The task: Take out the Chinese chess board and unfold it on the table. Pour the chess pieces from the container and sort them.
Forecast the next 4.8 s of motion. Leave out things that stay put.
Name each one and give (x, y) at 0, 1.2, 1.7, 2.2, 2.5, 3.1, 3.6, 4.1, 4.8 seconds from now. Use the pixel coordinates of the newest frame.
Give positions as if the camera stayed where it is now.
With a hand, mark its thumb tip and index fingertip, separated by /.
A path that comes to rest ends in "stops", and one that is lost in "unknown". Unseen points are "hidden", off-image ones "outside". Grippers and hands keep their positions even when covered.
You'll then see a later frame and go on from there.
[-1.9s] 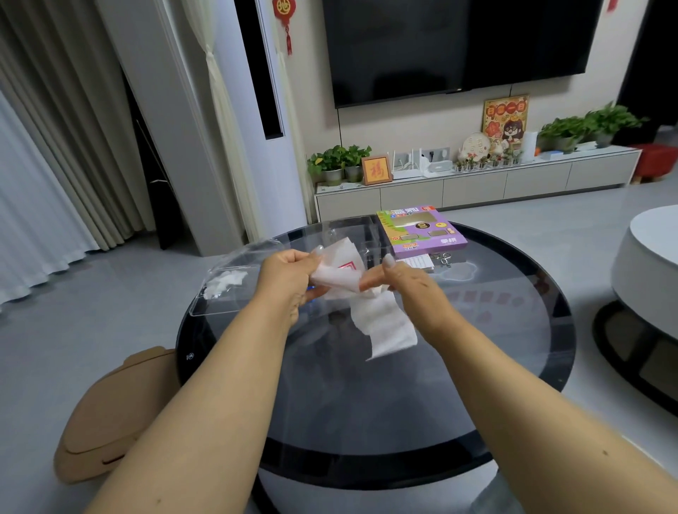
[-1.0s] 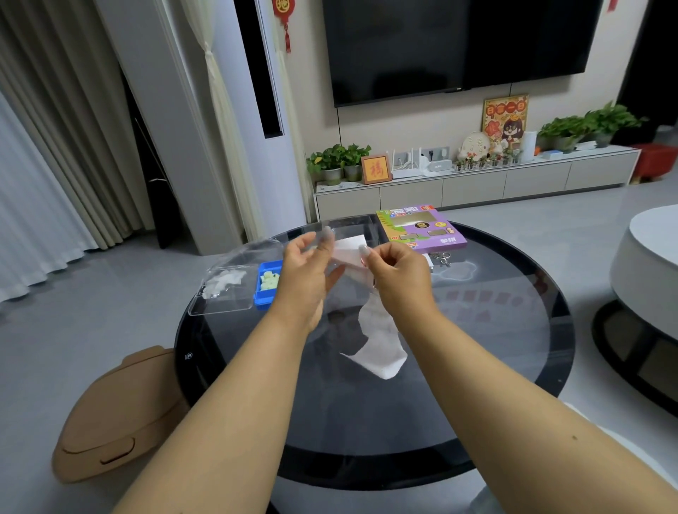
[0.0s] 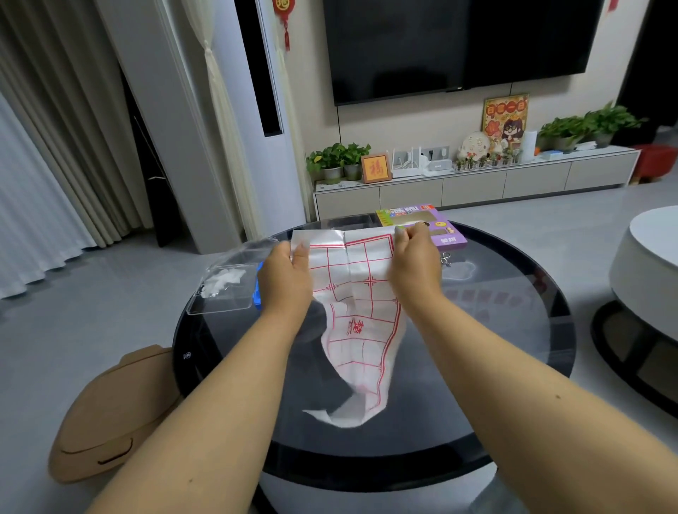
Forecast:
white chess board sheet with red grid: (355, 316) (347, 363) (361, 359) (363, 348) (360, 344) (321, 323) stops
blue plastic container with clear lid: (258, 286) (258, 286) (258, 286) (258, 286) (258, 286) (269, 266) (264, 265) (248, 244) (236, 261)
bunch of pale round chess pieces: (278, 277) (278, 277) (278, 277) (278, 277) (278, 277) (274, 276) (269, 274) (254, 245) (266, 276)
left hand: (302, 237)/(297, 265) (275, 314)/(278, 328) (319, 315)/(309, 302) (347, 336)/(335, 310) (341, 317)/(327, 299) (266, 297)/(265, 307) (243, 289)/(238, 294) (224, 263)/(222, 269) (244, 307)/(243, 310)
right hand: (405, 225)/(403, 241) (420, 287)/(420, 297) (379, 287)/(392, 270) (366, 319)/(376, 296) (350, 315)/(363, 289) (317, 328)/(326, 306) (317, 336)/(325, 307) (305, 331)/(312, 303) (303, 277)/(307, 281)

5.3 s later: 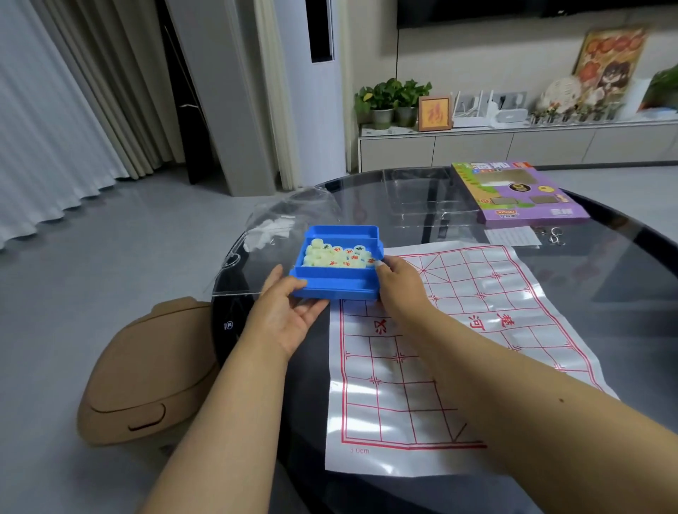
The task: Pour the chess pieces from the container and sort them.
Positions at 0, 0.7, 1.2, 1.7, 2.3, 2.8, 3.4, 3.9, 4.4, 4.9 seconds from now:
blue plastic container with clear lid: (339, 261) (303, 264) (278, 269) (272, 271) (261, 269) (238, 264) (216, 261) (217, 260) (232, 258) (261, 262)
bunch of pale round chess pieces: (337, 255) (282, 251) (246, 255) (227, 263) (227, 232) hidden hidden hidden (261, 300) (261, 300)
left hand: (308, 284)/(287, 266) (282, 288)/(254, 258) (256, 291)/(226, 262) (252, 293)/(222, 267) (247, 293)/(211, 270) (214, 299)/(177, 276) (196, 300)/(156, 283) (199, 299)/(156, 280) (212, 297)/(172, 276) (246, 294)/(205, 261)
right hand: (381, 258)/(378, 253) (287, 248)/(306, 241) (255, 252)/(269, 246) (258, 255)/(265, 264) (238, 226)/(250, 233) (290, 203)/(298, 221) (273, 285)/(281, 282) (272, 288)/(281, 280) (289, 220)/(283, 218) (252, 240)/(265, 238)

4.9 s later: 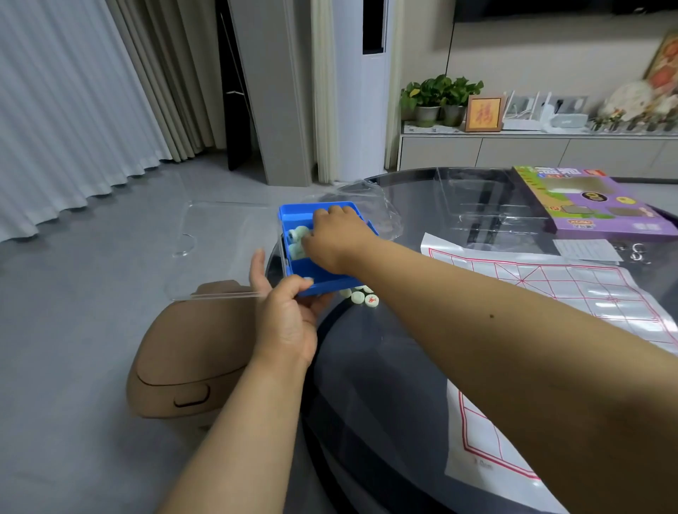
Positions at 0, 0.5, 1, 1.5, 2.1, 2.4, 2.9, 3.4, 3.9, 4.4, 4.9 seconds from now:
blue plastic container with clear lid: (323, 251) (331, 257) (331, 257) (332, 258) (312, 252) (286, 247) stops
left hand: (306, 283)/(266, 246) (316, 282)/(276, 243) (312, 282)/(270, 251) (312, 284)/(270, 253) (296, 286)/(250, 258) (274, 284)/(220, 262) (274, 288)/(222, 267) stops
right hand: (313, 228)/(324, 227) (282, 238)/(296, 237) (287, 240)/(298, 244) (296, 236)/(313, 250) (332, 179)/(350, 210) (360, 230)/(376, 253) (360, 259)/(367, 268) (370, 226)/(371, 250) (416, 206)/(412, 246) (432, 198)/(409, 239) (430, 212)/(430, 253)

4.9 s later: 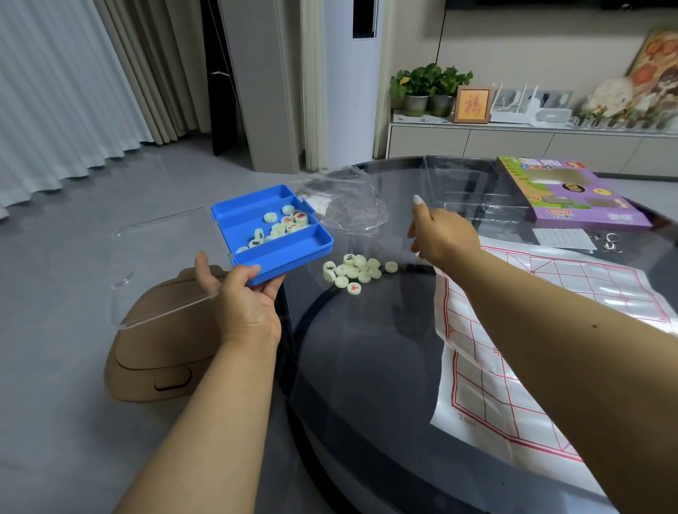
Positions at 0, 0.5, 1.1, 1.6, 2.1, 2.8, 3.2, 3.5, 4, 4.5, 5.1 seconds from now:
blue plastic container with clear lid: (271, 233) (278, 234) (276, 237) (295, 243) (302, 246) (303, 245) (291, 239) (279, 232) (276, 231) (276, 232) (269, 234)
left hand: (259, 270)/(206, 250) (262, 271)/(212, 246) (266, 269)/(219, 245) (278, 271)/(235, 238) (280, 272)/(239, 241) (277, 270)/(238, 243) (275, 269)/(229, 243) (261, 268)/(210, 244) (258, 268)/(207, 247) (257, 269)/(206, 247) (251, 267)/(201, 250)
right hand: (415, 198)/(415, 240) (374, 200)/(361, 218) (280, 220)/(293, 233) (255, 236)/(265, 235) (273, 236)/(274, 242) (270, 232)/(291, 241) (278, 190)/(299, 206) (347, 199)/(364, 217) (338, 240)/(351, 249) (361, 207)/(343, 231) (351, 221)/(342, 224)

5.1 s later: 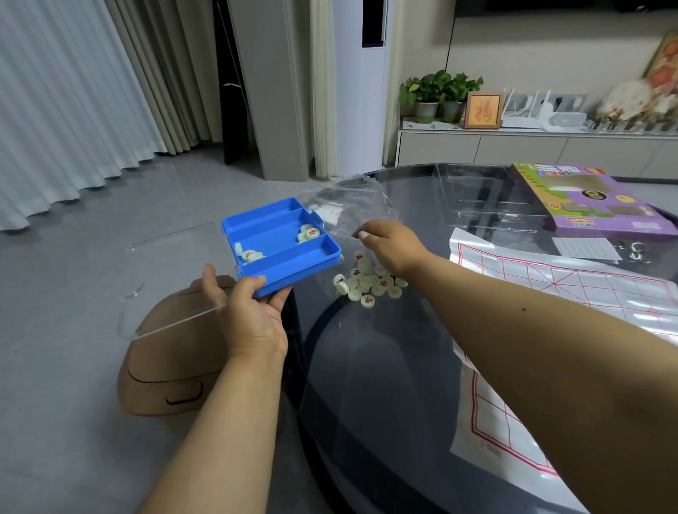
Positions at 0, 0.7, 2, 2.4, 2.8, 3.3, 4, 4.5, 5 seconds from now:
blue plastic container with clear lid: (281, 246) (267, 265) (284, 290) stops
left hand: (263, 279)/(213, 262) (230, 298)/(201, 262) (210, 310)/(219, 289) (208, 306)/(219, 290) (215, 309)/(223, 293) stops
right hand: (363, 232)/(354, 235) (370, 239)/(345, 235) (251, 283)/(265, 295) (251, 287)/(273, 297) (342, 225)/(349, 236) (354, 246)/(358, 252) (374, 224)/(366, 232) (258, 283)/(262, 276) (238, 285)/(251, 289)

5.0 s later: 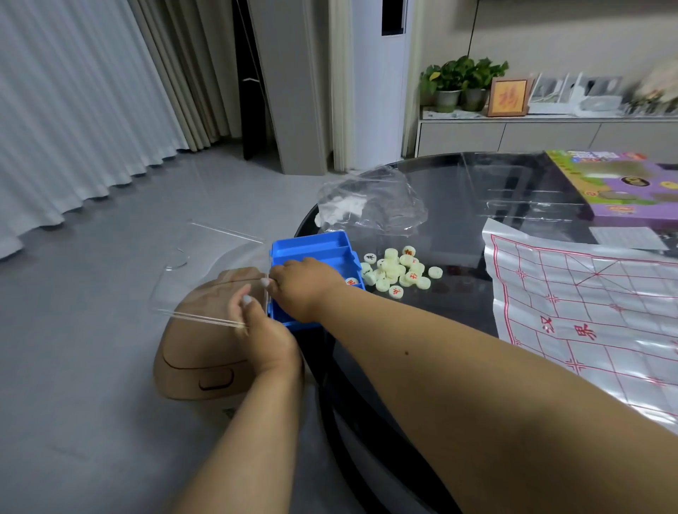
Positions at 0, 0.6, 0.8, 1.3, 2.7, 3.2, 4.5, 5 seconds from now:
right hand: (267, 275)/(279, 279) (280, 270)/(288, 268) (301, 245)/(313, 247) (369, 242)/(380, 232) (291, 275)/(327, 288) (288, 281)/(336, 291) (363, 228)/(388, 254) (413, 184)/(398, 225)

